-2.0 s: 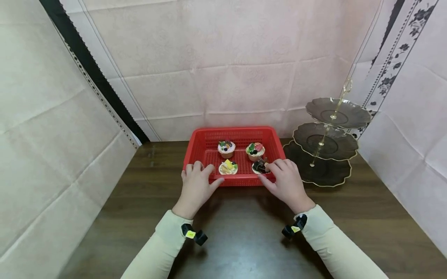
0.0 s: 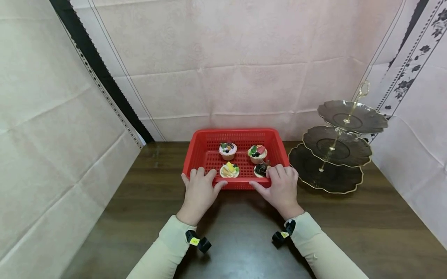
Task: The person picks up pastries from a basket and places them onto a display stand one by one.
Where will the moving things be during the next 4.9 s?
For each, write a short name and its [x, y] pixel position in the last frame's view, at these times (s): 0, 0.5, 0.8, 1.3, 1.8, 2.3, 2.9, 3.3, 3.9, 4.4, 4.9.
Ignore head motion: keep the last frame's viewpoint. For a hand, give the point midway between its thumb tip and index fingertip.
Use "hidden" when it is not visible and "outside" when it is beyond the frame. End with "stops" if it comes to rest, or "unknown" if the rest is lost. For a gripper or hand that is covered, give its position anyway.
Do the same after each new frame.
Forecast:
right hand: [258, 180] [258, 181] [258, 181] [256, 153] [254, 124] [256, 133] [255, 148] [254, 153] [253, 157] [253, 159] [252, 155]

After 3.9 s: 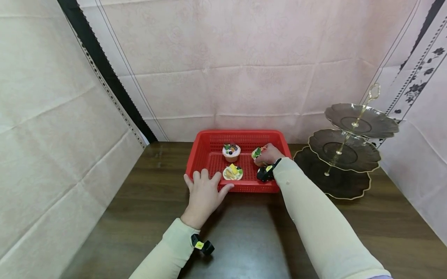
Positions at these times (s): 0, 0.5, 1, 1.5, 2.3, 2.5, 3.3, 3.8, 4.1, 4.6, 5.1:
cupcake with red strawberry and green leaf topping: [258, 156] [258, 156] [257, 153] [258, 149] [278, 138] [286, 136] [334, 118] [365, 117] [377, 121] [386, 122] [385, 121]
right hand: [257, 159] [257, 161] [256, 157] [256, 150] [275, 137] [283, 134] [328, 118] [358, 118] [370, 121] [382, 122] [382, 123]

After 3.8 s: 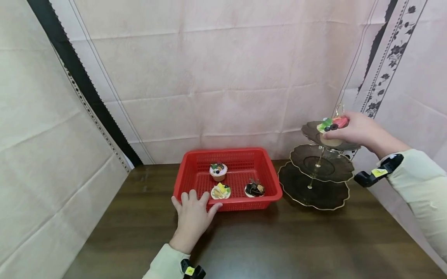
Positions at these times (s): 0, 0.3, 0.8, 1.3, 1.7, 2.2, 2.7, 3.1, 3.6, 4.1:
cupcake with red strawberry and green leaf topping: [332, 129] [342, 132] [350, 134] [349, 132] [350, 132] [349, 131] [348, 131] [350, 132] stops
right hand: [328, 131] [337, 133] [348, 134] [348, 135] [348, 134] [346, 136] [347, 130] [352, 123] [366, 125] [331, 140]

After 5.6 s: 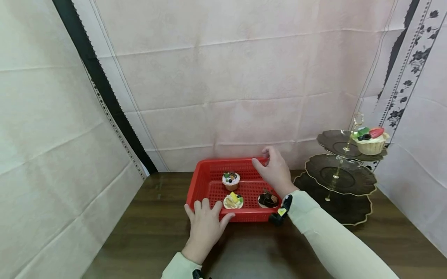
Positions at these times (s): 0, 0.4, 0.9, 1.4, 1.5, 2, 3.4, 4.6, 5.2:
cupcake with pale lilac icing and mixed berries: [231, 181] [231, 181] [231, 181] [231, 181] [231, 181] [228, 180] [233, 172] [272, 152] [307, 129]
right hand: [256, 156] [244, 160] [235, 165] [230, 173] [230, 175] [228, 180] [234, 174] [270, 153] [304, 134]

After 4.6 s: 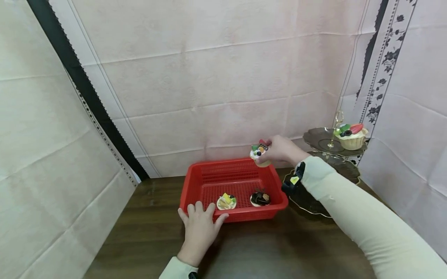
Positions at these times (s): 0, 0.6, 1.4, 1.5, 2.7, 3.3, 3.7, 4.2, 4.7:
cupcake with pale lilac icing and mixed berries: [260, 152] [292, 128] [314, 131] [316, 131] [317, 132] [319, 134] stops
right hand: [259, 153] [290, 133] [314, 136] [315, 137] [318, 136] [308, 128] [287, 140] [263, 158] [252, 180]

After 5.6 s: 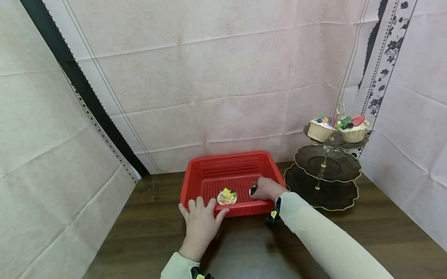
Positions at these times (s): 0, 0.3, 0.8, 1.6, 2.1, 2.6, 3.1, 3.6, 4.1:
cupcake with dark chocolate topping: [255, 190] [254, 189] [255, 181] [284, 172] [309, 171] [333, 170] [343, 166] [344, 164] [339, 161]
right hand: [252, 195] [252, 196] [252, 191] [280, 168] [306, 163] [330, 164] [340, 164] [339, 162] [334, 158]

